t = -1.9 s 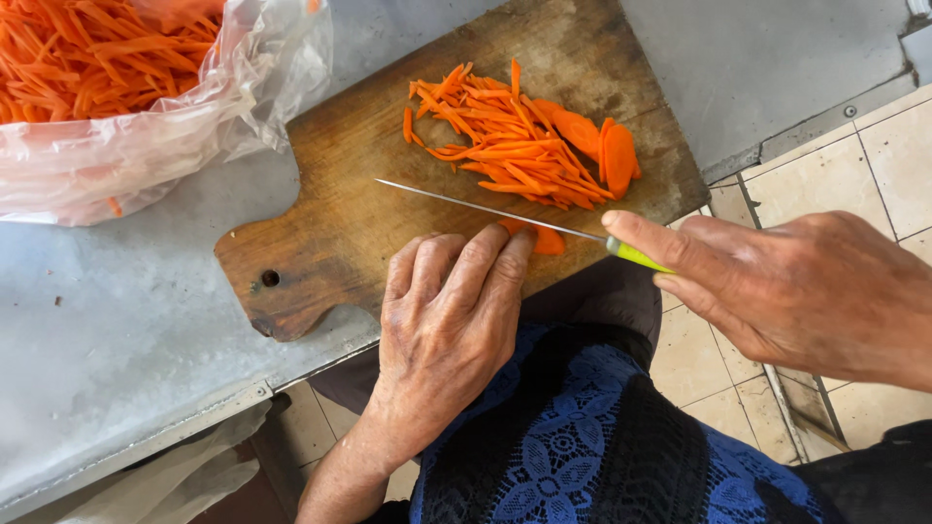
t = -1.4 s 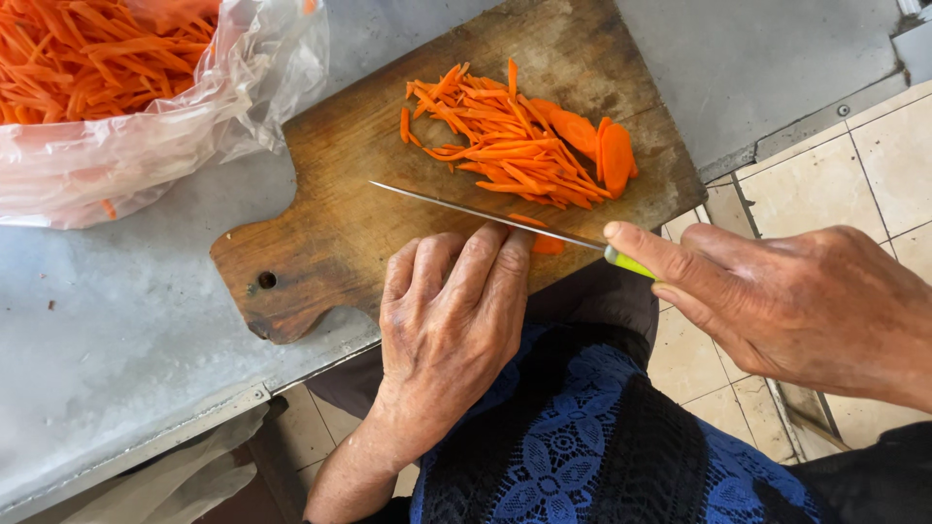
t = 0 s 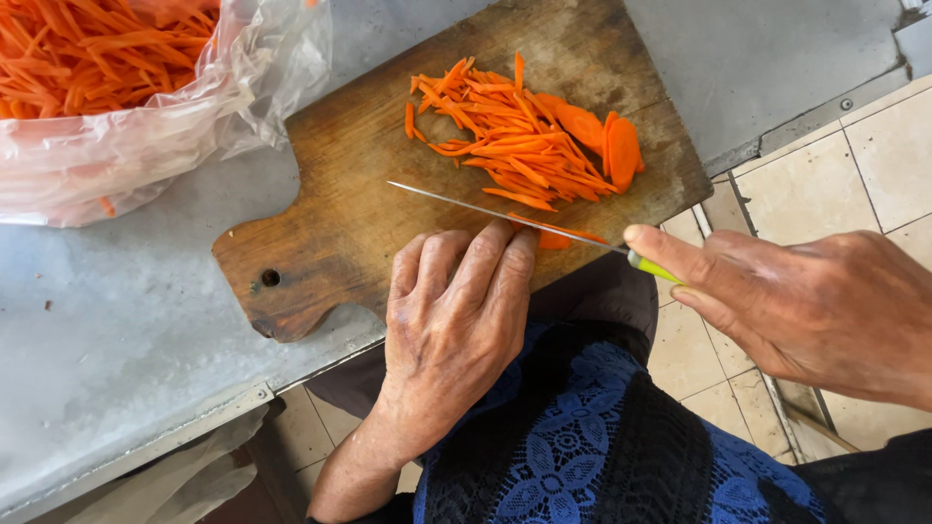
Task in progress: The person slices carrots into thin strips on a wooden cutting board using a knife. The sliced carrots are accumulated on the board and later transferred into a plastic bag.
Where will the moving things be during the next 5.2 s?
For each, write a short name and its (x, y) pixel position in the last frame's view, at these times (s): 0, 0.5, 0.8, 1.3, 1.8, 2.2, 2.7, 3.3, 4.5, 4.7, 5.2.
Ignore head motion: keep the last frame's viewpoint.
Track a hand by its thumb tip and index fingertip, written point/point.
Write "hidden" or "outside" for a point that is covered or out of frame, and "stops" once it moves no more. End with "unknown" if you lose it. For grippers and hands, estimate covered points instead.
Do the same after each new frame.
kitchen knife with green handle: (562, 231) (540, 216) (538, 232) (550, 240) (517, 206) (552, 235) (529, 228) (537, 240) (540, 217) (555, 227) (549, 235)
left hand: (514, 272)/(527, 226) (514, 272)/(527, 229) (514, 272)/(528, 229) (515, 273)/(525, 231) (514, 278)/(522, 241) (511, 277)/(518, 240) (513, 271)/(520, 230) (510, 277)/(520, 232) (506, 276)/(516, 238) stops
right hand: (678, 315)/(624, 222) (659, 301)/(605, 200) (661, 304)/(603, 214) (672, 320)/(618, 225) (643, 287)/(594, 195) (673, 318)/(620, 222) (649, 298)/(594, 203) (663, 311)/(602, 225) (654, 296)/(604, 194) (673, 311)/(621, 207) (667, 316)/(603, 211)

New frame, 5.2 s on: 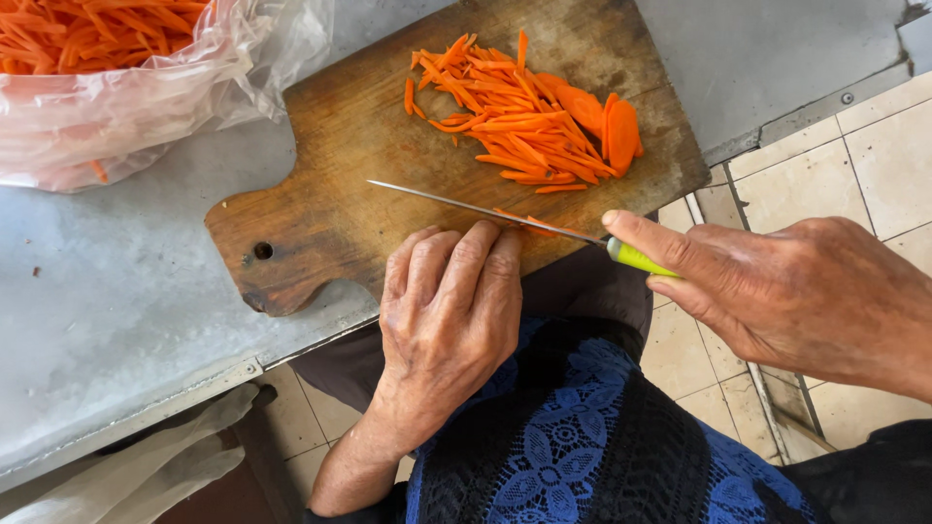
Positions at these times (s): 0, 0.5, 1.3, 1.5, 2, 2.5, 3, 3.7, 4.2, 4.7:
kitchen knife with green handle: (546, 226) (516, 177) (691, 53) (721, 52) (618, 76) (544, 181) (538, 174) (534, 199) (550, 222) (513, 202)
stack of oval carrot slices: (620, 134) (620, 134) (620, 134) (629, 133) (590, 161) (496, 235) (539, 233) stops
left hand: (501, 264)/(509, 227) (496, 256)/(500, 215) (599, 144)/(618, 80) (614, 120)/(633, 65) (595, 172)/(596, 147) (478, 250)/(487, 234) (533, 260)/(521, 217) (512, 251)/(526, 213) (519, 238)/(522, 216) (520, 241)/(522, 219)
right hand: (659, 309)/(601, 203) (633, 259)/(595, 162) (780, 154)/(821, 34) (800, 160)/(847, 35) (730, 195)/(731, 90) (643, 261)/(611, 167) (645, 262)/(612, 159) (648, 282)/(600, 188) (667, 296)/(629, 209) (641, 272)/(587, 190)

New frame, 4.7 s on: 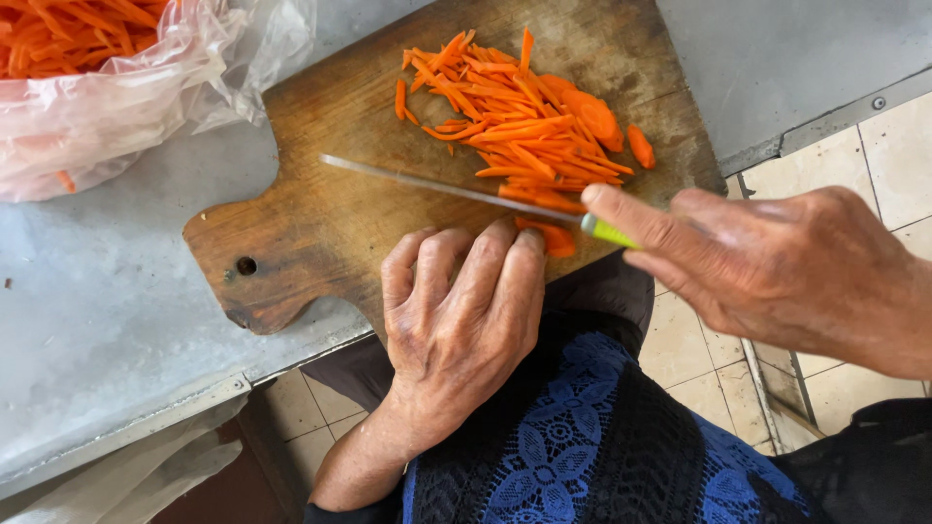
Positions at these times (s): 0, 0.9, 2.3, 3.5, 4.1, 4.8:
kitchen knife with green handle: (517, 205) (535, 212) (570, 167) (566, 221) (570, 232) (560, 227)
left hand: (525, 251)/(529, 230) (526, 250)/(523, 252) (523, 250)/(526, 246) (513, 255)/(513, 231) (508, 272)/(524, 222) (507, 267)/(520, 222)
right hand: (652, 282)/(598, 196) (658, 295)/(621, 197) (689, 250)/(664, 165) (693, 302)/(653, 216) (674, 301)/(627, 206) (676, 302)/(622, 205)

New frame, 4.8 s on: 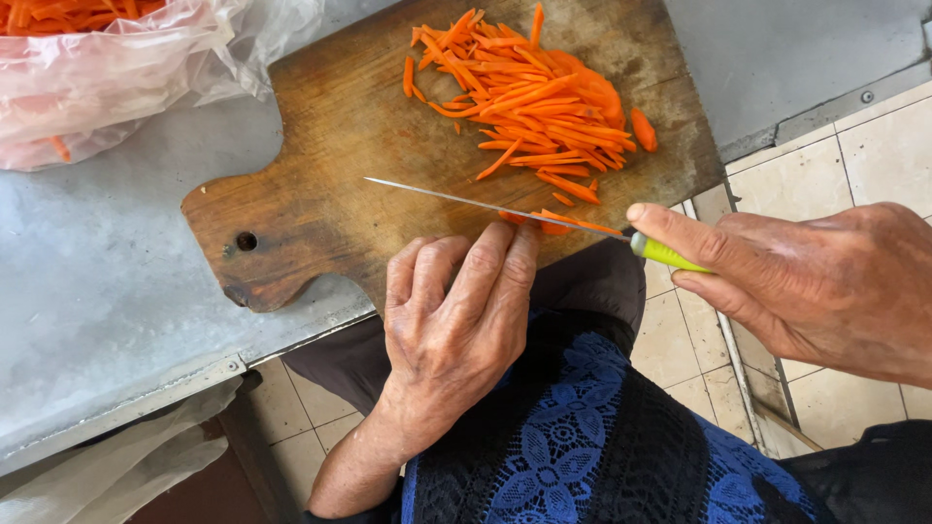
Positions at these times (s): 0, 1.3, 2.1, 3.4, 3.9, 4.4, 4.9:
kitchen knife with green handle: (564, 223) (563, 209) (550, 211) (502, 205) (536, 203) (514, 168) (506, 182)
left hand: (512, 261)/(528, 215) (524, 257)/(534, 214) (522, 256)/(536, 212) (519, 266)/(532, 218) (528, 278)/(544, 242) (531, 274)/(531, 233) (531, 267)/(540, 220)
right hand: (677, 299)/(627, 202) (681, 287)/(646, 200) (676, 288)/(627, 197) (638, 280)/(580, 189) (653, 278)/(608, 184) (647, 251)/(615, 163) (630, 260)/(597, 170)

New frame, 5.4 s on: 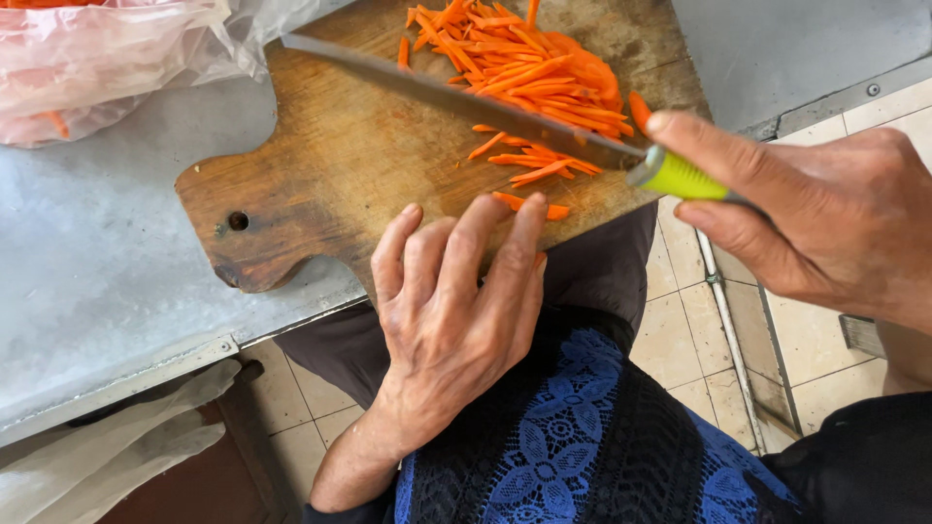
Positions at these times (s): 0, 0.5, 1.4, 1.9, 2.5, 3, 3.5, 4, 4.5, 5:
kitchen knife with green handle: (553, 134) (578, 222) (565, 219) (536, 203) (486, 165) (494, 143) (510, 211) (540, 242) (530, 256) (509, 244)
pile of thin carrot strips: (527, 76) (527, 76) (527, 76) (527, 76) (527, 76) (530, 56) (543, 74) stops
small bunch of flat carrot slices: (593, 73) (593, 73) (593, 73) (593, 73) (593, 73) (593, 73) (593, 73) (593, 73) (623, 67) (624, 22)
left hand: (534, 254)/(535, 199) (525, 253)/(528, 209) (516, 255)/(528, 209) (518, 258)/(527, 210) (518, 254)/(528, 204) (455, 240)/(451, 217) (563, 230)/(515, 125) (601, 27)/(626, 18) (601, 49)/(634, 32) outside
right hand: (682, 234)/(657, 134) (701, 300)/(658, 205) (680, 295)/(626, 201) (658, 276)/(609, 181) (623, 241)/(563, 162) (630, 176)/(625, 106) (618, 219)/(597, 182) (655, 259)/(655, 223) (650, 272)/(649, 233) (628, 280)/(627, 228)

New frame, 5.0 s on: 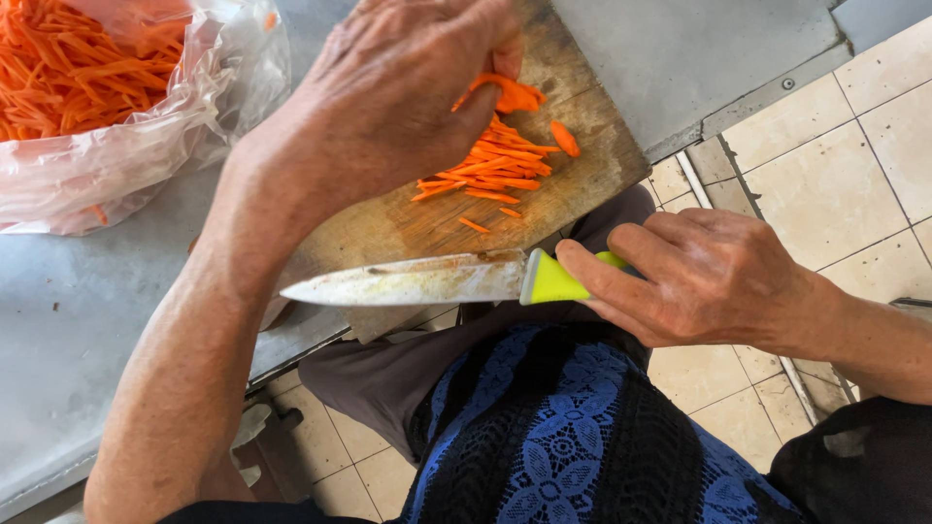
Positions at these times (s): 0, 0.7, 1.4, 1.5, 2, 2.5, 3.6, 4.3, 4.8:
kitchen knife with green handle: (466, 278) (507, 179) (489, 205) (491, 200) (508, 185) (507, 216) (508, 234) (498, 220) (468, 196)
small bunch of flat carrot slices: (507, 95) (406, 208) (436, 249) (438, 252) (474, 232) (475, 221) (480, 230) stops
left hand: (489, 78)/(494, 52) (389, 210)/(383, 203) (412, 270)/(410, 250) (422, 265)/(418, 243) (465, 242)/(462, 218) (453, 273)/(466, 225) (466, 274)/(474, 230) stops
right hand: (579, 296)/(561, 251) (616, 249)/(588, 167) (601, 264)/(568, 192) (601, 263)/(567, 187) (618, 251)/(595, 171) (616, 278)/(584, 207) (630, 315)/(573, 220) (609, 289)/(560, 203) (588, 268)/(533, 180)

